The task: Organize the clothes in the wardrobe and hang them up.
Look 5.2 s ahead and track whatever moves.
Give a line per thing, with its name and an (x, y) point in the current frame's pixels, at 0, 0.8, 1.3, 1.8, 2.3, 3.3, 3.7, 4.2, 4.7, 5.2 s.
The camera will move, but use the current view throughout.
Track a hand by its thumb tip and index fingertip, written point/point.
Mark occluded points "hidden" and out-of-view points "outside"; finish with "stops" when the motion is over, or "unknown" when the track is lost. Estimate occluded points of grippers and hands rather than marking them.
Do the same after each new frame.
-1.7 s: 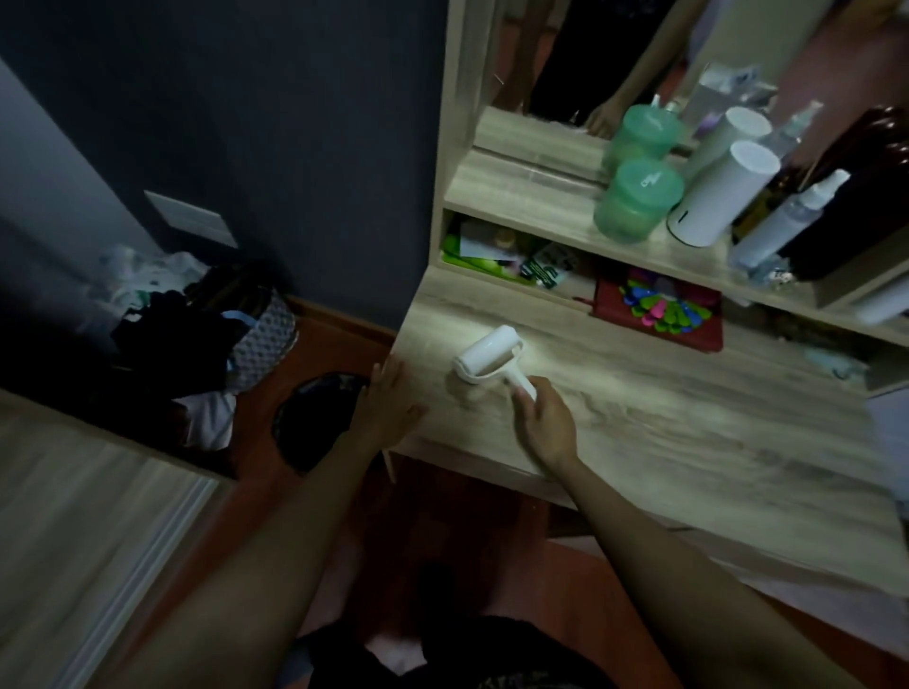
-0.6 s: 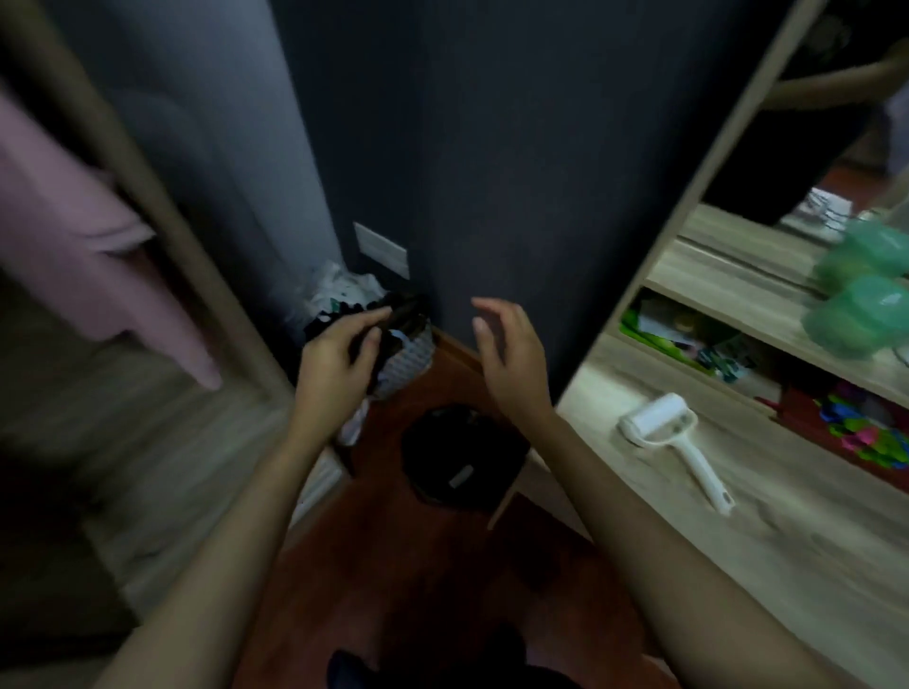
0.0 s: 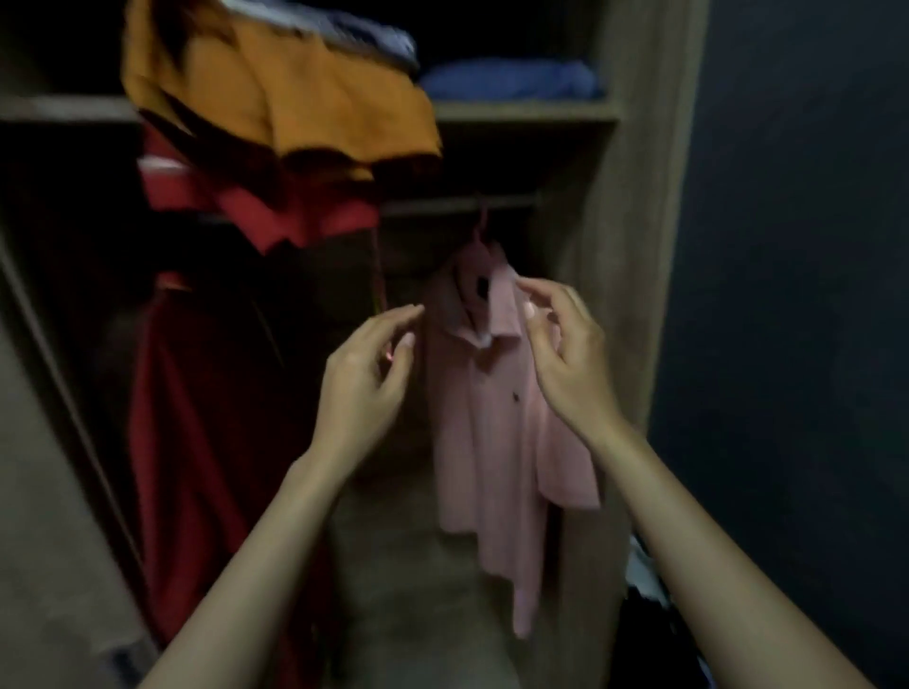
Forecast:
navy and white patterned garment: (330, 24) (330, 24) outside outside outside outside outside outside outside (471, 28)
left hand: (406, 339)/(417, 312) outside outside (293, 3)/outside outside outside outside (273, 23)/outside (380, 8)/outside (427, 36)/outside
right hand: (531, 306)/(521, 283) outside (315, 23)/(332, 8) (333, 8)/outside (363, 32)/outside (399, 4)/outside (361, 15)/outside (349, 9)/(348, 16) (471, 7)/outside (538, 27)/outside

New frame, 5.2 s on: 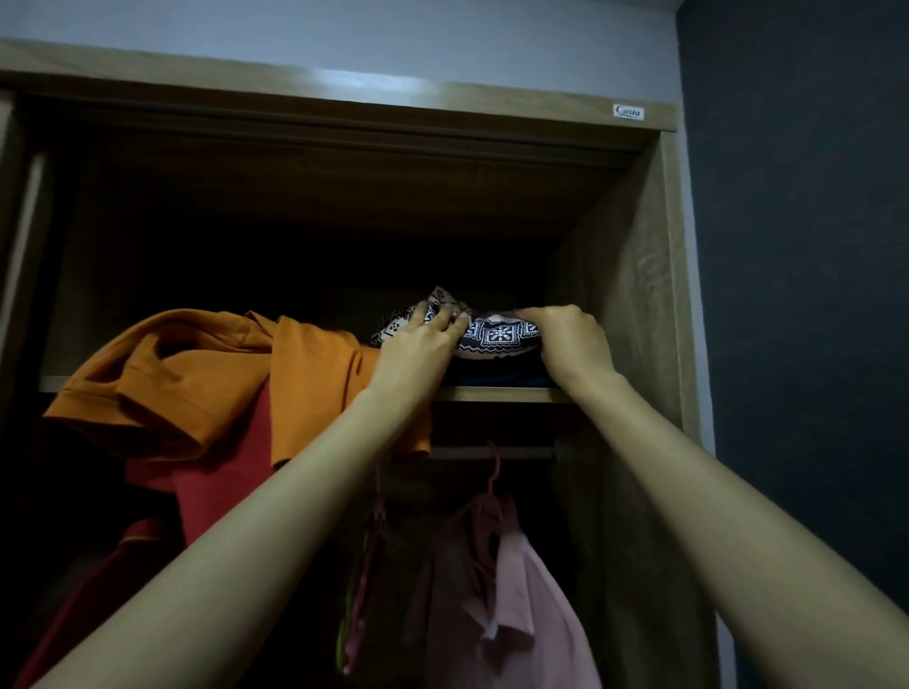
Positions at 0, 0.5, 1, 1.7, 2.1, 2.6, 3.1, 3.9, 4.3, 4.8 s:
navy and white patterned garment: (476, 331) (488, 336) (486, 337) (499, 338) stops
orange t-shirt: (249, 376) (249, 376) (249, 376) (240, 383) (196, 385) (242, 397) (215, 365) (194, 389) (227, 401) (208, 411)
left hand: (436, 336)/(463, 296) (453, 342)/(477, 301) (465, 356)/(465, 310) (220, 349)/(184, 300) (180, 314)/(209, 290) (209, 365)/(217, 334) (258, 425)/(196, 331) (229, 411)/(208, 338) (224, 413)/(214, 341) (219, 411)/(212, 338)
right hand: (540, 328)/(513, 307) (549, 360)/(519, 306) (527, 363)/(526, 321) (279, 342)/(314, 309) (228, 392)/(280, 304) (256, 364)/(235, 330) (317, 345)/(299, 318) (270, 389)/(285, 294) (305, 391)/(264, 331) (331, 416)/(270, 360)

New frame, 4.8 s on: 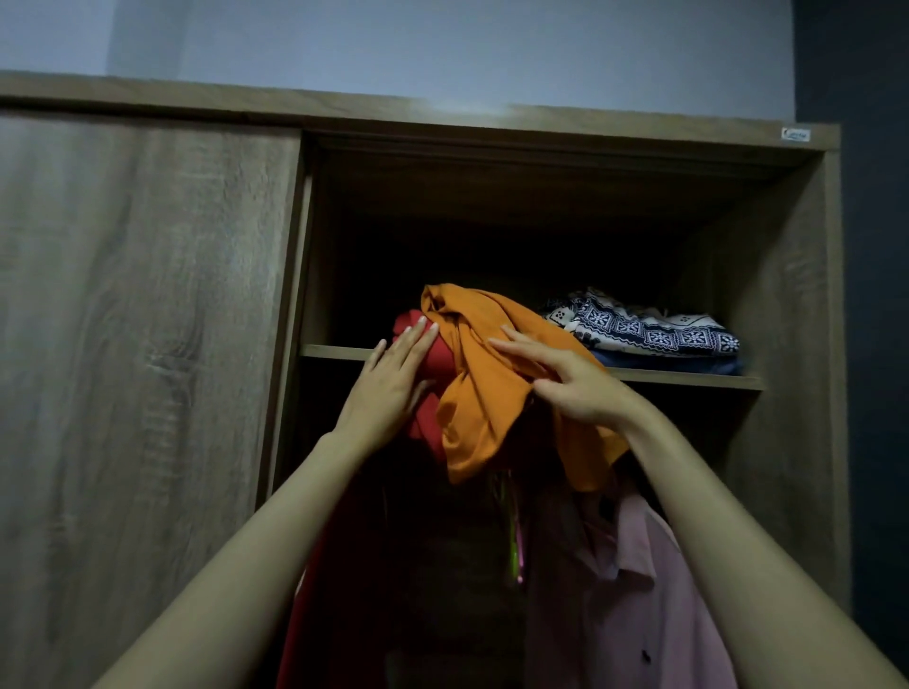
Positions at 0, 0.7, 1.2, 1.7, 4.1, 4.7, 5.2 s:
orange t-shirt: (504, 376) (519, 381) (526, 381) (533, 396) outside outside outside
left hand: (431, 378)/(430, 321) (441, 373)/(432, 319) (440, 373)/(429, 319) (438, 374)/(419, 322) outside outside outside
right hand: (533, 386)/(487, 341) (478, 349)/(483, 316) (515, 339)/(504, 303) (465, 340)/(498, 288) unknown

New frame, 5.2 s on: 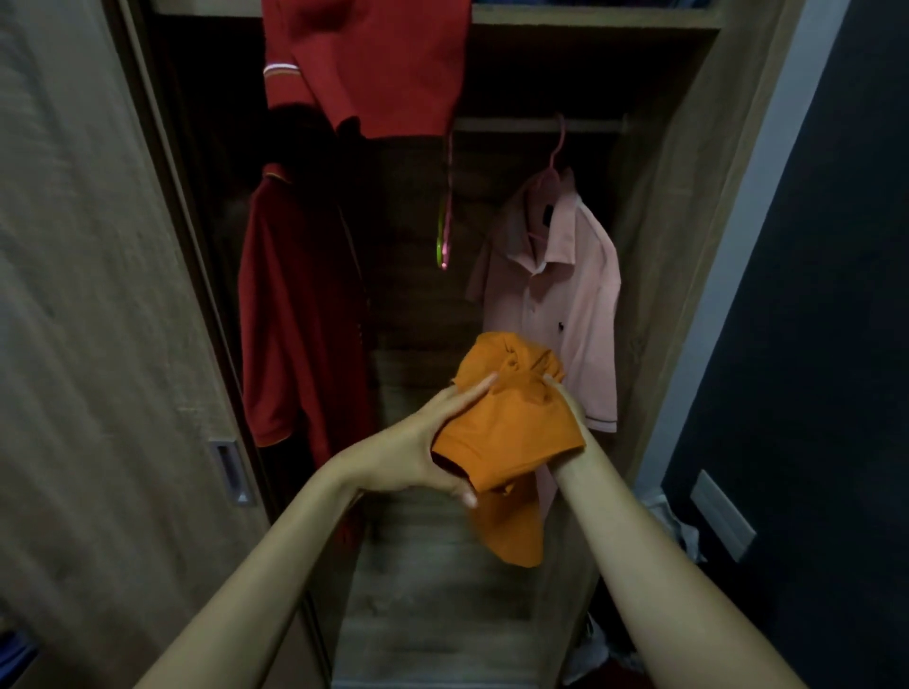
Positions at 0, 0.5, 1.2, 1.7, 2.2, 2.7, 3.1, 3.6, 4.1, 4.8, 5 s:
orange t-shirt: (508, 426) (464, 426) (425, 445) (456, 468) (453, 460) (443, 463) (439, 462) (396, 449) (352, 443) (327, 437) (322, 433)
pink plastic hanger: (447, 213) (447, 213) (447, 213) (447, 213) (447, 213) (447, 213) (447, 213) (447, 213) (447, 213) (423, 202) (417, 204)
left hand: (480, 499)/(497, 377) (432, 328)/(441, 318) (451, 334)/(453, 346) (430, 370)/(414, 383) (364, 355)/(383, 334) (337, 343)/(358, 309) (339, 366)/(363, 293) (339, 359)/(349, 274) (334, 357)/(351, 271) (296, 353)/(317, 273) (291, 351)/(308, 270)
right hand: (545, 385)/(502, 397) (490, 380)/(484, 393) (483, 331)/(476, 333) (514, 286)/(504, 298) (545, 277)/(531, 288) (489, 322)/(509, 344) (485, 371)/(444, 364) (468, 412)/(452, 323) (457, 205)/(451, 220) (417, 211)/(410, 215) (411, 216)/(407, 216)

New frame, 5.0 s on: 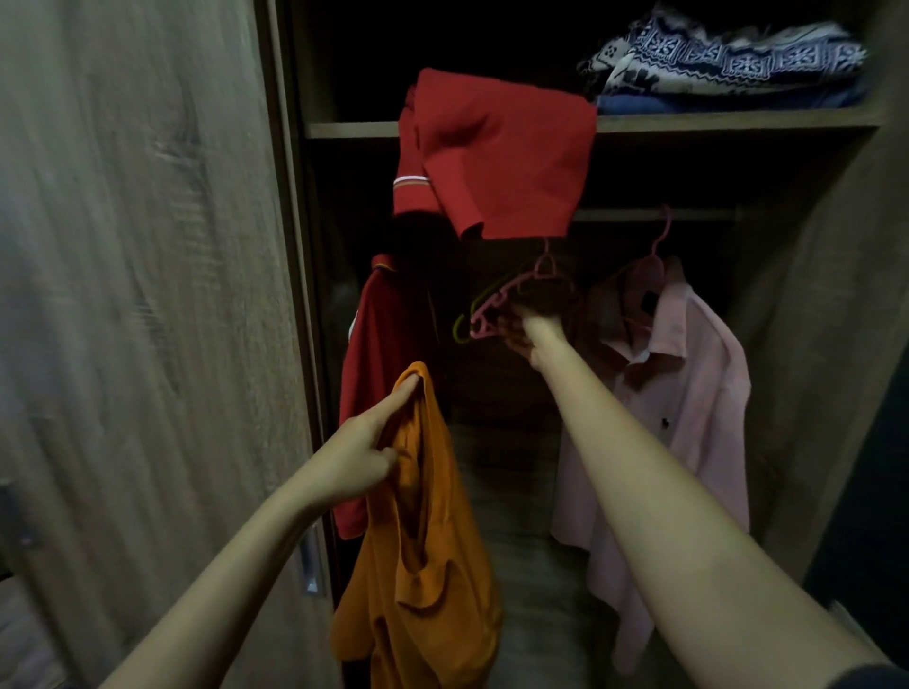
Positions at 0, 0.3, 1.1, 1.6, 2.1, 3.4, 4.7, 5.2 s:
orange t-shirt: (422, 547) (419, 551) (409, 543) (425, 548) (445, 544) (544, 643) (551, 644) (569, 668)
pink plastic hanger: (525, 298) (527, 300) (534, 297) (549, 299) (586, 280) (663, 521) (613, 484) (648, 515)
left hand: (394, 449)/(419, 366) (397, 452)/(415, 369) (385, 450)/(401, 367) (404, 454)/(425, 371) (414, 456)/(434, 373) (503, 480)/(532, 393) (451, 465)/(479, 397) (395, 456)/(435, 434)
right hand: (511, 305)/(506, 304) (501, 329)/(499, 330) (502, 333)/(532, 310) (552, 335)/(560, 313) (598, 310)/(588, 302) (669, 616)/(658, 652) (619, 493)/(595, 496) (649, 522)/(637, 542)

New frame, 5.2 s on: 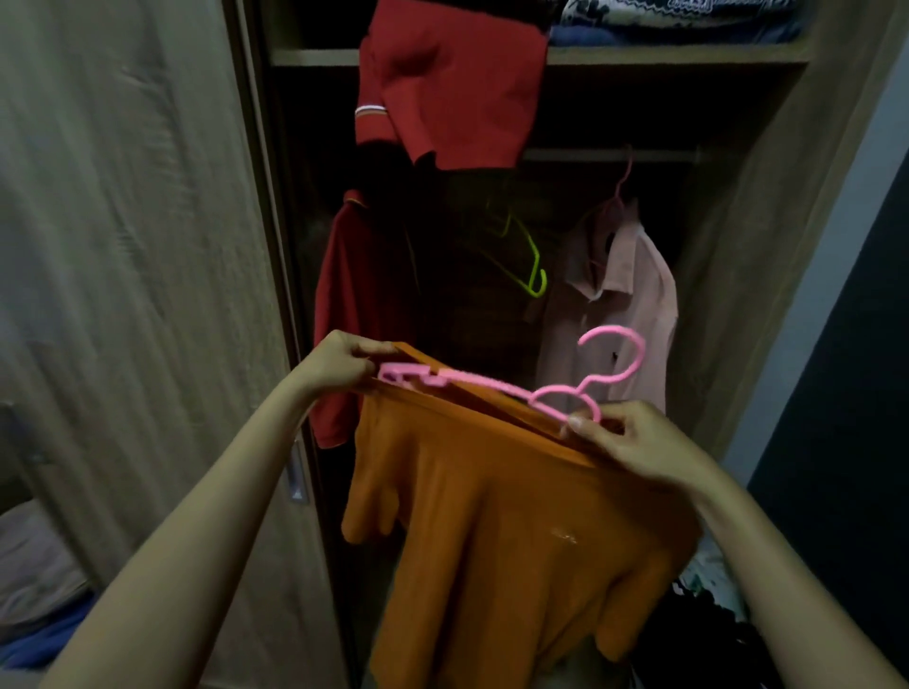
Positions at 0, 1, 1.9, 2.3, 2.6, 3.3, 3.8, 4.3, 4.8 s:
orange t-shirt: (497, 533) (499, 508) (498, 501) (512, 487) (545, 486) (446, 426) (383, 423) (398, 372) (410, 390)
pink plastic hanger: (557, 403) (494, 311) (500, 322) (526, 311) (548, 310) (443, 318) (417, 246) (416, 195) (426, 207)
dark red polo shirt: (358, 305) (358, 305) (358, 305) (358, 305) (358, 305) (358, 305) (344, 341) (327, 338) (320, 342)
left hand: (360, 372)/(396, 354) (426, 317)/(437, 319) (432, 322)/(444, 315) (404, 318)/(410, 328) (427, 317)/(435, 322) (366, 282)/(357, 242) (343, 286)/(342, 239) (329, 292)/(335, 239) (332, 282)/(314, 226)
right hand: (569, 418)/(559, 436) (627, 367)/(613, 357) (628, 374)/(615, 398) (654, 367)/(639, 390) (663, 372)/(648, 378) (479, 417)/(475, 425) (408, 298)/(413, 286) (401, 216)/(414, 211) (414, 231)/(424, 228)

